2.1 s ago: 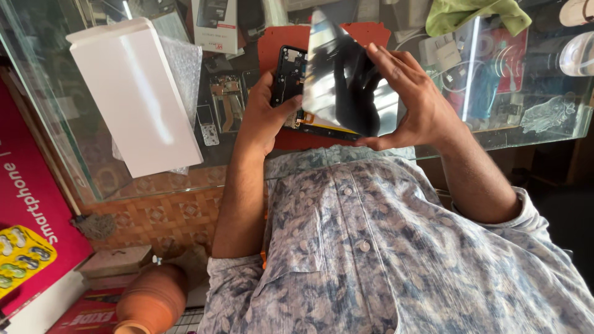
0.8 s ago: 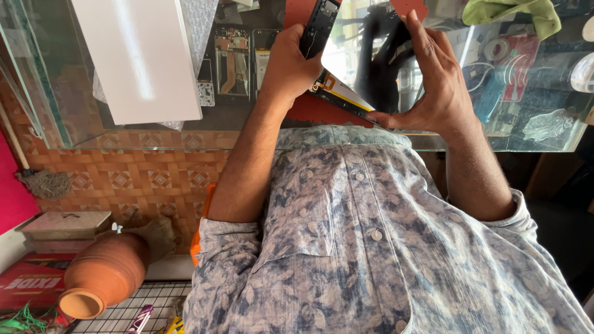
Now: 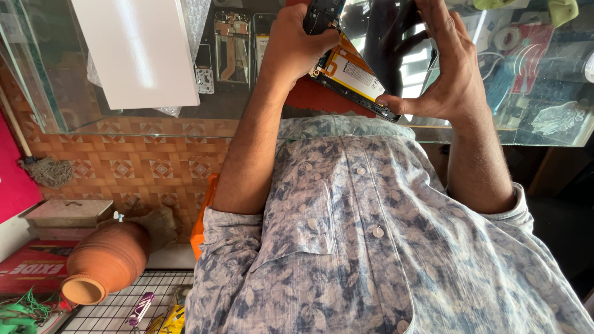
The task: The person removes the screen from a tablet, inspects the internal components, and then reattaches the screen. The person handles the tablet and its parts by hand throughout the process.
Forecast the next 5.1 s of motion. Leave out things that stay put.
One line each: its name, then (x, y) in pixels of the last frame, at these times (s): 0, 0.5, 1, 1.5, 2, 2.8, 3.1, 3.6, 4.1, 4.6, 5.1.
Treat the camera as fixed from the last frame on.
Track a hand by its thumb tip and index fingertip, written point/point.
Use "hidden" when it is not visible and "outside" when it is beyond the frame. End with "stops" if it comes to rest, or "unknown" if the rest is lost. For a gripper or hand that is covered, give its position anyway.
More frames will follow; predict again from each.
tablet screen panel: (388, 45) (374, 42) (362, 42) (356, 44) (360, 45) (371, 49) (375, 26) (390, 18) (369, 67) (368, 81) (375, 88)
black tablet body with battery: (355, 67) (345, 69) (343, 71) (356, 48) (360, 47) (371, 51) (374, 28) (389, 21) (373, 51) (372, 66) (381, 70)
left hand: (334, 34)/(325, 27) (327, 21)/(327, 18) outside (287, 10)/(319, 3) (312, 26)/(326, 8) (306, 40)/(302, 12) (295, 40)/(290, 17) (319, 65)/outside (302, 90)/(264, 30) (290, 100)/(255, 52) (302, 103)/(270, 42)
right hand: (380, 96)/outside (375, 98)/outside (358, 100)/(382, 28) (349, 111)/(362, 46) (348, 111)/(360, 48) (437, 53)/outside (446, 81)/(439, 55) (474, 67)/(470, 36) (433, 101)/(493, 48) (439, 98)/(525, 62) (491, 96)/(503, 74)

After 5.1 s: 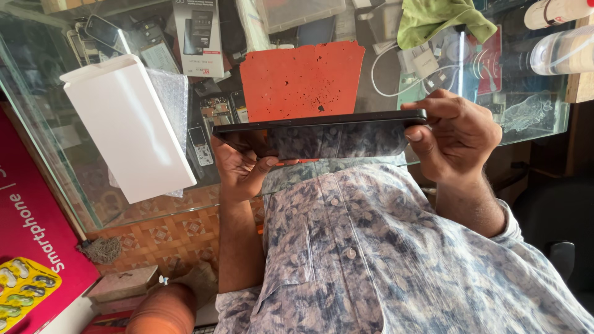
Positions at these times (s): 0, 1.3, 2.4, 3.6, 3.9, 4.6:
tablet screen panel: (320, 139) (318, 107) (318, 106) (337, 118) (301, 119) (312, 114)
black tablet body with battery: (320, 124) (318, 108) (319, 108) (336, 115) (302, 120) (326, 113)
left hand: (272, 160)/(229, 125) (268, 135)/(247, 81) (246, 126)/(261, 86) (254, 152)/(239, 100) (250, 219)/(244, 90) (346, 131)/(282, 62)
right hand: (408, 128)/(415, 106) (373, 142)/(392, 49) (385, 128)/(374, 63) (381, 148)/(466, 91) (363, 147)/(387, 79) (360, 148)/(325, 88)

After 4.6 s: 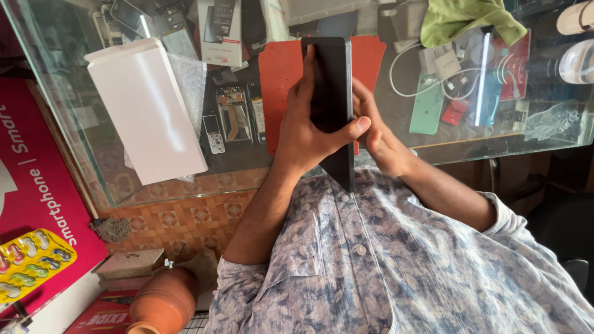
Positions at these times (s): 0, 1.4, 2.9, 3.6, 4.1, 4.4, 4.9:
tablet screen panel: (331, 102) (332, 111) (326, 109) (341, 101) (324, 77) (313, 86) (309, 84)
black tablet body with battery: (345, 102) (343, 111) (315, 113) (315, 110) (306, 112) (313, 98) (314, 120)
left hand: (364, 122)/(305, 47) (351, 127)/(318, 57) (333, 143)/(284, 64) (340, 157)/(277, 62) (332, 151)/(327, 113) (313, 134)/(283, 98) (279, 121)/(279, 116)
right hand: (379, 138)/(346, 78) (348, 133)/(352, 88) (337, 164)/(334, 87) (348, 174)/(337, 73) (340, 137)/(340, 38) (334, 131)/(321, 44) (334, 127)/(321, 37)

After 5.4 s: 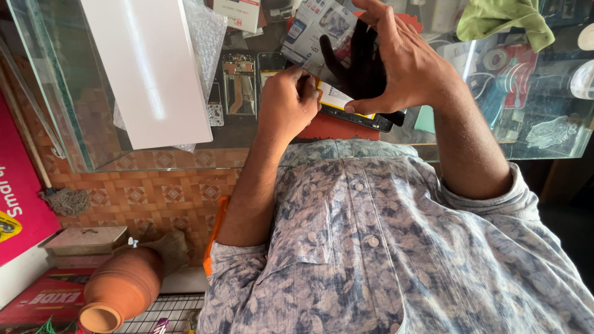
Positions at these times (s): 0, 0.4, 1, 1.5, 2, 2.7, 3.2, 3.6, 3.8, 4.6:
tablet screen panel: (339, 52) (339, 51) (348, 43) (284, 86) (157, 68) (131, 66) (155, 64) (151, 61) (142, 65) (152, 63)
small red-tabbed tape strip: hidden hidden hidden (301, 104) (178, 79) (150, 66) (168, 56) (165, 70) (157, 74) (167, 72)
left hand: (313, 81)/(314, 88) (310, 77)/(313, 84) (299, 98)/(289, 61) (278, 102)/(259, 87) (153, 81)/(123, 67) (119, 75)/(100, 66) (131, 68)/(114, 53) (135, 64)/(110, 43) (129, 68)/(103, 43) (157, 64)/(115, 68)
right hand: (352, 107)/outside (352, 105)/outside (374, 106)/(347, 35) (336, 79)/(302, 91) (342, 91)/(337, 69) (359, 93)/(355, 80) stops

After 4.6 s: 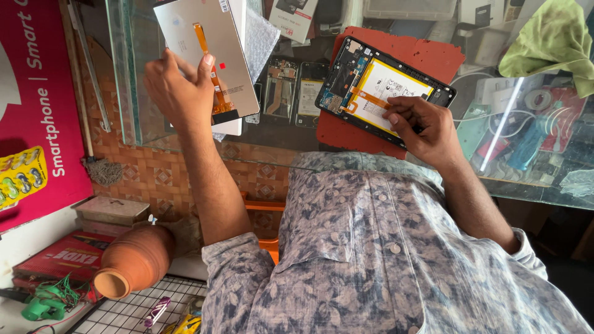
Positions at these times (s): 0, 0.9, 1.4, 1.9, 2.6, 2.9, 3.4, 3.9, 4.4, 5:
left hand: (212, 59)/(175, 57) (226, 67)/(216, 68) (223, 68)/(216, 71) (206, 68)/(201, 71) (210, 61)/(194, 46) (218, 68)/(202, 58) (213, 86)/(183, 61) (218, 80)/(194, 57) (217, 76)/(215, 56) (229, 67)/(223, 69)
right hand: (395, 116)/(394, 102) (395, 115)/(392, 101) (395, 116)/(393, 102) (396, 114)/(393, 99) (394, 115)/(392, 102) (394, 114)/(392, 100) (394, 113)/(392, 99) (423, 96)/(429, 84) (416, 101)/(424, 87) (415, 101)/(422, 84)

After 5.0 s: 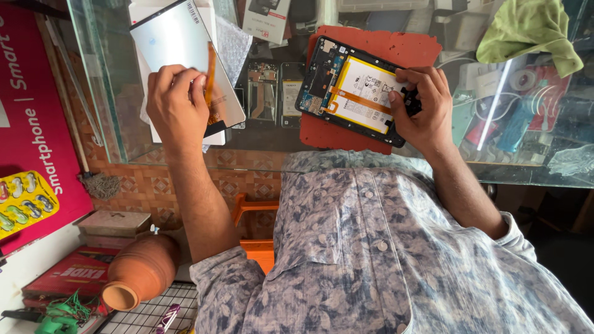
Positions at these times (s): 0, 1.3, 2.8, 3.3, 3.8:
black tablet body with battery: (360, 91) (361, 90) (361, 90) (380, 90) (423, 86)
small red-tabbed tape strip: hidden (150, 90) (511, 159) stops
left hand: (203, 76)/(198, 79) (146, 85)/(150, 85) (313, 71)/(315, 66) (329, 88)/(313, 61) (320, 83)/(304, 65)
right hand: (394, 93)/(400, 76) (395, 95)/(401, 76) outside unknown

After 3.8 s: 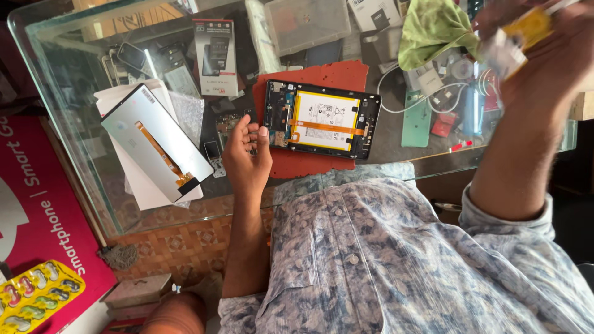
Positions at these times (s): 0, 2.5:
yellow glue tube: (522, 37) (499, 52)
left hand: (265, 128)/(249, 115) (317, 155)/(278, 107)
right hand: (548, 11)/(532, 14) (450, 73)/(444, 42)

